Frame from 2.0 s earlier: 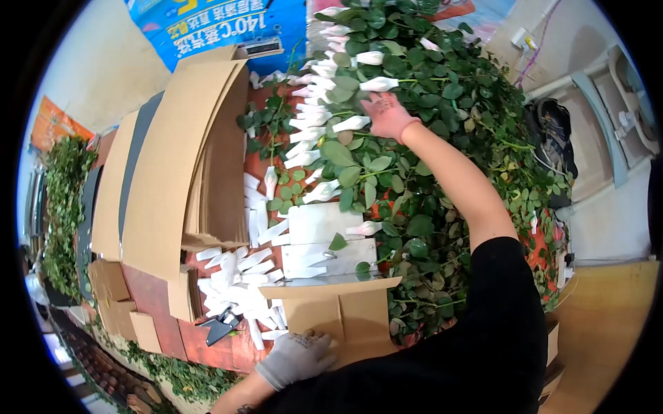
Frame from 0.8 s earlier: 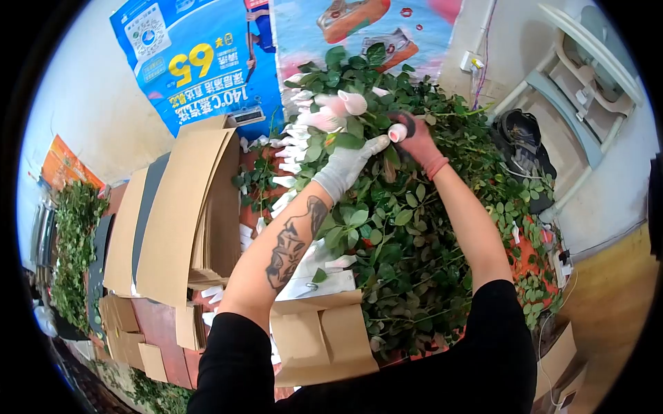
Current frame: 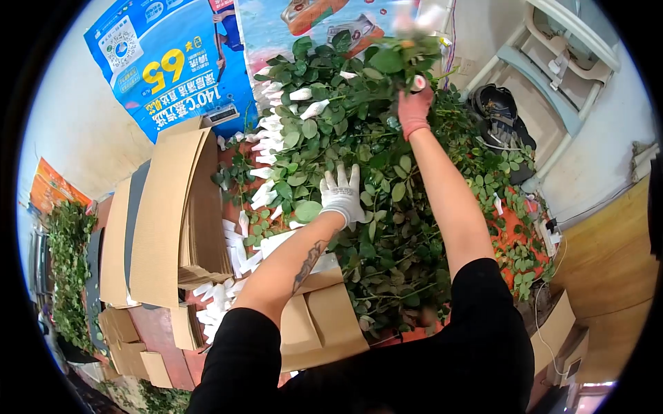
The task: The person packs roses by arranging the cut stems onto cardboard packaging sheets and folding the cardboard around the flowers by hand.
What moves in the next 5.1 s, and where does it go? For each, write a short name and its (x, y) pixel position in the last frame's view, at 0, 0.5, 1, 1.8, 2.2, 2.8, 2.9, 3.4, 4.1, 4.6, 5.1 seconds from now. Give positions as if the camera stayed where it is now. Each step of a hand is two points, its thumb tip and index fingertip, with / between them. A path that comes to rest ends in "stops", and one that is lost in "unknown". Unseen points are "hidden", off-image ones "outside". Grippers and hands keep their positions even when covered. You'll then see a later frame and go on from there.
long-stemmed pink rose: (418, 83) hidden hidden hidden hidden (384, 306) (365, 314) (351, 316) (353, 283) (325, 292) (325, 292)
bunch of leafy pink roses: (412, 52) (517, 65) (575, 56) (568, 22) (569, 44) (302, 334) (289, 339) (269, 351) (272, 349) (259, 352) (263, 349)
small rosebud sprig: hidden hidden hidden hidden hidden (276, 370) (273, 367) (278, 362) (286, 356) stops
left hand: (364, 212)/(351, 162) (325, 190)/(331, 163) (308, 198)/(302, 160) (242, 173)/(249, 142) (228, 208)/(222, 178) (308, 382)/(300, 359) (308, 377)/(299, 356) (275, 343)/(268, 322) (285, 338)/(281, 320) (286, 342)/(285, 326) (286, 343)/(288, 336)
right hand: (405, 85)/(411, 73) (509, 64)/(516, 51) unknown

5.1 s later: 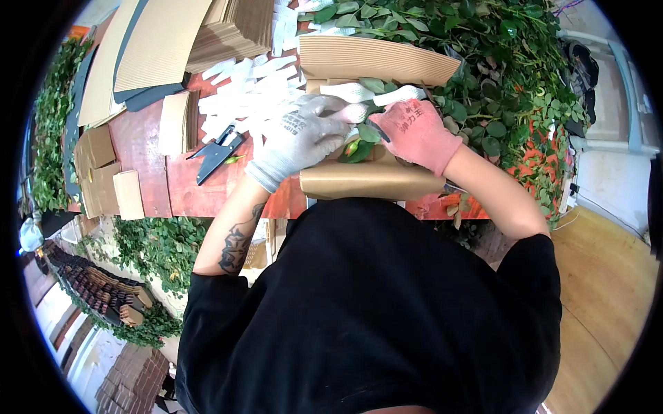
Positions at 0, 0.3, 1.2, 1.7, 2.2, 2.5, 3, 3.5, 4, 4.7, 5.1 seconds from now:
long-stemmed pink rose: (402, 95) (402, 95) (402, 95) (402, 95) (402, 95) (402, 95) (402, 95) (395, 101) (463, 95) hidden (462, 113)
small rosebud sprig: (352, 148) (352, 148) (352, 148) (369, 129) (428, 153) (453, 145) (581, 158) hidden hidden hidden hidden
left hand: (339, 139)/(346, 130) (339, 138)/(345, 128) (334, 145)/(344, 120) (330, 156)/(331, 132) (359, 133)/(379, 104) (359, 128)/(377, 105) (361, 131)/(379, 106) (349, 138)/(361, 92) (358, 140)/(373, 103) (351, 146)/(367, 100) (329, 135)/(323, 110)
right hand: (383, 133)/(377, 121) (383, 125)/(382, 120) (391, 124)/(387, 115) (391, 124)/(388, 102) (410, 139)/(403, 118) (434, 139)/(436, 114) (559, 148)/(570, 131) (420, 111)/(418, 87) (483, 110)/(489, 78) unknown

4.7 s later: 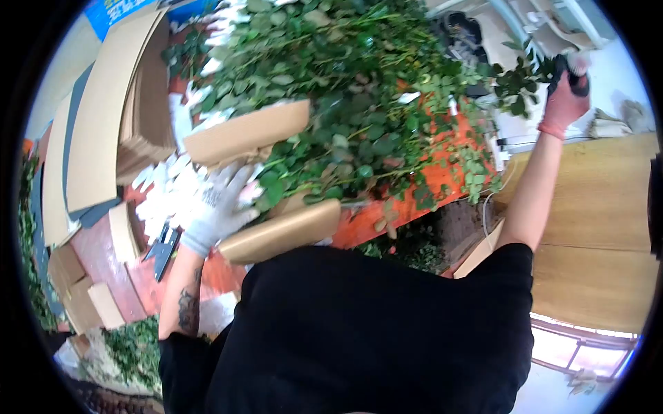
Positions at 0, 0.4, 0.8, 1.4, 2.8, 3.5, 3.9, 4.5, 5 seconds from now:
long-stemmed pink rose: (565, 66) (306, 148) (279, 155) (259, 209) (253, 217) (253, 217) (253, 218) (253, 219) (262, 218)
left hand: (250, 210)/(248, 168) (231, 207)/(221, 189) (233, 214)/(222, 205) (233, 217)/(231, 204) (231, 223)/(235, 216) (229, 206)/(224, 205) (233, 203)/(228, 195) (234, 204)/(228, 204) (241, 229)/(235, 214)
right hand: (561, 67)/(570, 62) (355, 147)/(329, 123) (319, 152)/(294, 132) (289, 196)/(273, 183) (275, 215)/(264, 202) (276, 212)/(264, 201) (279, 213)/(266, 200) (271, 212)/(263, 201) (268, 211)/(261, 202)

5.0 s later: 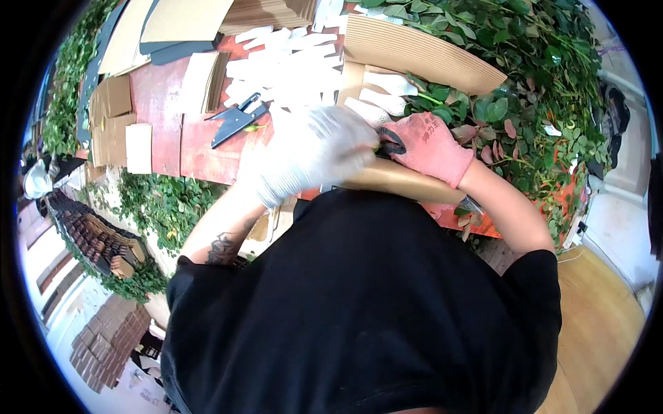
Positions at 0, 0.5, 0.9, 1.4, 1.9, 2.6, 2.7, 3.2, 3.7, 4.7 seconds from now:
long-stemmed pink rose: (386, 103) (386, 103) (386, 103) (386, 103) (381, 102) (374, 105) stops
left hand: (362, 154)/(362, 133) (374, 184)/(377, 153) (352, 124)/(352, 115) (283, 114)/(282, 105) (389, 176)/(383, 135) (370, 134)/(371, 112) (356, 110)/(360, 93) (323, 116)/(324, 87) (394, 157)/(385, 112) (334, 113)/(335, 92)
right hand: (392, 148)/(390, 134) (401, 139)/(399, 121) (402, 136)/(394, 116) (397, 141)/(387, 115) (402, 132)/(399, 109) (400, 119)/(387, 101) (403, 118)/(389, 101) (401, 122)/(395, 107) (407, 127)/(408, 111) (402, 122)/(406, 107)

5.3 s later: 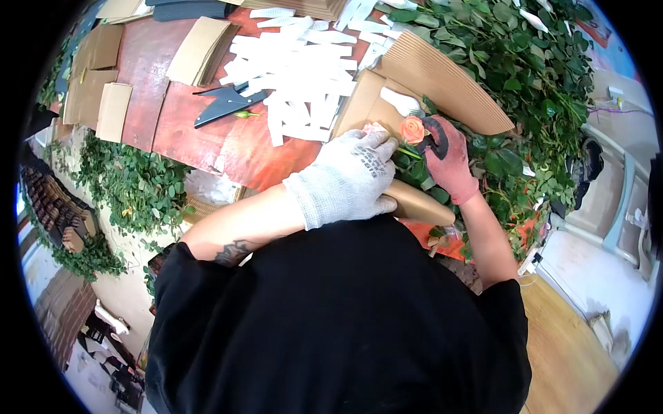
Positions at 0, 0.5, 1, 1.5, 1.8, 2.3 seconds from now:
long-stemmed pink rose: (413, 129) (389, 126) (387, 121) (391, 117) (396, 125) hidden
left hand: (388, 201)/(389, 163) (386, 201)/(387, 164) (385, 203)/(389, 165) (398, 182)/(396, 138) (394, 183)/(394, 138) (389, 139)/(397, 125)
right hand: (423, 145)/(427, 118) (408, 144)/(413, 123) (404, 144)/(411, 122) (410, 144)/(409, 121) (415, 133)/(423, 107) (418, 132)/(416, 113)

